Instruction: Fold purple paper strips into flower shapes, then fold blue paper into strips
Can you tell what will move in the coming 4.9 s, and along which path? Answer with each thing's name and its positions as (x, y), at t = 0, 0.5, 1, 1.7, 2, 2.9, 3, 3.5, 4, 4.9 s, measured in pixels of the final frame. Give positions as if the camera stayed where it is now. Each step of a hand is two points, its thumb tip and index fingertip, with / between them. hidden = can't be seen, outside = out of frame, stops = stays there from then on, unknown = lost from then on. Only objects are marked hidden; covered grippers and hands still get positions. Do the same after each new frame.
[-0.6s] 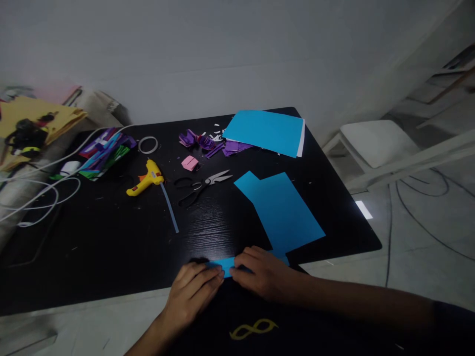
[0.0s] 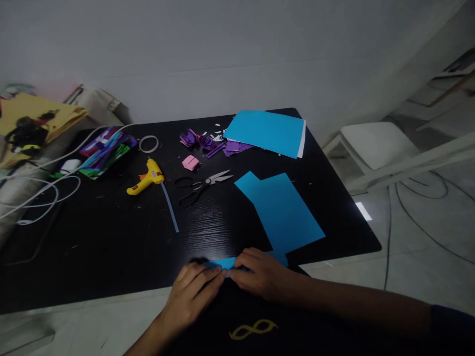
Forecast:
left hand: (214, 281)/(225, 274) (217, 278)/(219, 282) (213, 279)/(212, 283) (209, 282)/(217, 276) (205, 281)/(213, 276) (208, 283)/(219, 276) (212, 284)/(221, 277) (222, 282)/(233, 274) (229, 279)/(239, 272) (231, 279)/(240, 270)
right hand: (236, 273)/(236, 278) (233, 278)/(224, 271) (230, 278)/(219, 272) (244, 275)/(242, 273) (257, 272)/(252, 268) (248, 274)/(240, 272) (254, 274)/(247, 276) (253, 276)/(248, 277) (253, 275)/(247, 274) (261, 272)/(257, 266)

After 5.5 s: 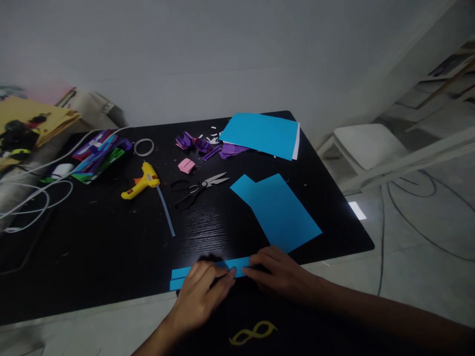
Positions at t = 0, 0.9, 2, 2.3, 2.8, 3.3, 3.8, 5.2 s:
long blue paper strip: (228, 269) (223, 241) (223, 200) (223, 198) (226, 194) (226, 202) (226, 198) (220, 200)
left hand: (228, 281)/(236, 271) (197, 246)/(206, 235) (210, 204)/(216, 198) (208, 201)/(212, 194) (206, 201)/(211, 200) (210, 204)/(215, 203) (211, 205)/(218, 202) (215, 206)/(215, 205)
right hand: (256, 275)/(244, 271) (251, 230)/(244, 223) (241, 192)/(235, 191) (239, 194)/(235, 189) (247, 191)/(239, 184) (243, 192)/(236, 192) (245, 199)/(237, 199) (229, 204)/(230, 207)

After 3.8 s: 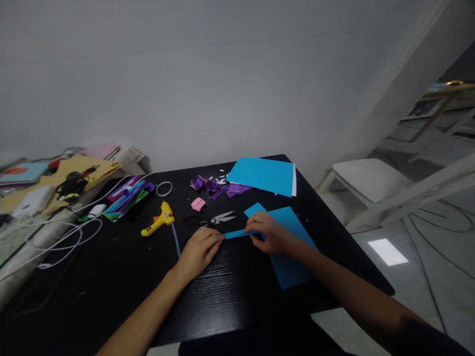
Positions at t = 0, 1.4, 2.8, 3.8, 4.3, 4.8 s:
left hand: (220, 241)/(226, 239) (224, 243)/(224, 241) (219, 242)/(222, 244) (212, 244)/(219, 241) (223, 249)/(228, 240) (226, 250)/(230, 242)
right hand: (252, 235)/(244, 235) (236, 240)/(238, 244) (232, 240)/(234, 245) (231, 248)/(229, 245) (240, 251)/(233, 246) (248, 248)/(238, 243)

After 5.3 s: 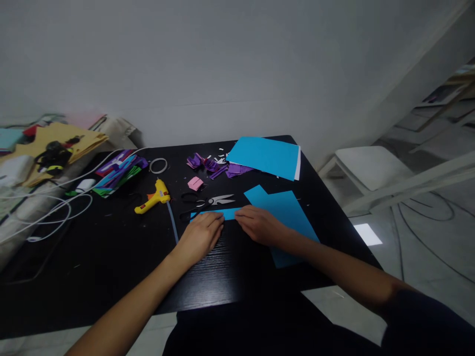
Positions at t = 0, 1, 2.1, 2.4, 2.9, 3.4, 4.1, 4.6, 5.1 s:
long blue paper strip: (226, 215) (225, 214) (226, 213) (226, 213) (225, 213) (225, 214) (223, 216) (222, 216) (218, 222)
left hand: (222, 228)/(226, 221) (222, 226)/(227, 220) (222, 219)/(222, 225) (221, 220)/(223, 226) (221, 221)/(223, 225) (227, 229)/(228, 223) (210, 236)/(202, 221) (199, 234)/(190, 223) (203, 232)/(200, 216)
right hand: (240, 223)/(232, 222) (234, 218)/(234, 220) (236, 218)/(239, 224) (236, 219)/(239, 225) (235, 221)/(236, 224) (248, 221)/(245, 220) (250, 222)/(245, 219) (244, 222)/(243, 218) (246, 218)/(240, 218)

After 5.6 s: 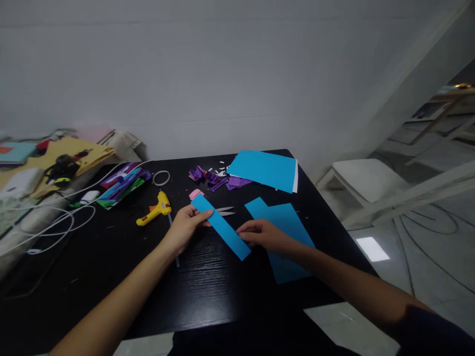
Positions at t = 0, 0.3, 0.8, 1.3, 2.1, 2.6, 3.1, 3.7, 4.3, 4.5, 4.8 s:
long blue paper strip: (221, 226) (219, 240) (216, 251) (217, 250) (218, 249) (217, 249) (217, 247) (220, 252) (222, 264) (221, 263) (219, 259)
left hand: (214, 210)/(211, 211) (223, 212)/(221, 215) (231, 228)/(227, 232) (231, 229)/(225, 234) (231, 230)/(225, 233) (231, 227)/(225, 233) (232, 226)/(225, 232) (232, 225)/(234, 227) (223, 214)/(225, 228) (226, 217)/(230, 226) (226, 216)/(233, 226)
right hand: (238, 234)/(236, 234) (259, 207)/(254, 225) (239, 216)/(235, 251) (234, 216)/(232, 252) (228, 262)/(229, 268) (225, 257)/(227, 265) (226, 248)/(230, 256) (234, 213)/(242, 220) (229, 218)/(234, 224) stops

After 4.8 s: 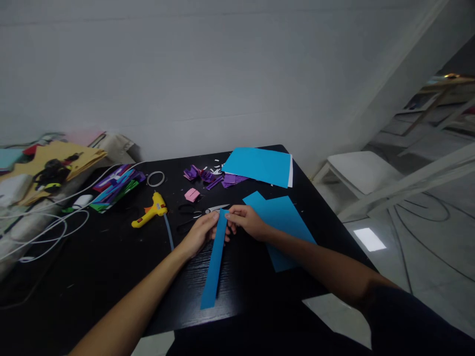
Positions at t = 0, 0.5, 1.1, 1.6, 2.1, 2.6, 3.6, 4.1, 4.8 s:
long blue paper strip: (216, 257) (209, 252) (207, 250) (204, 250) (203, 249) (205, 251) (201, 254) (201, 256) (192, 252)
left hand: (221, 214)/(229, 223) (222, 215)/(225, 221) (223, 216)/(223, 224) (226, 220)/(221, 224) (228, 220)/(220, 223) (225, 217)/(225, 226) (224, 219)/(220, 228) (224, 219)/(220, 229) (217, 198)/(214, 208)
right hand: (224, 215)/(228, 221) (223, 218)/(227, 221) (222, 224)/(224, 223) (223, 223)/(226, 223) (226, 212)/(226, 218) (223, 216)/(226, 219) (223, 217)/(227, 220) (223, 217)/(226, 221) (221, 210)/(215, 197)

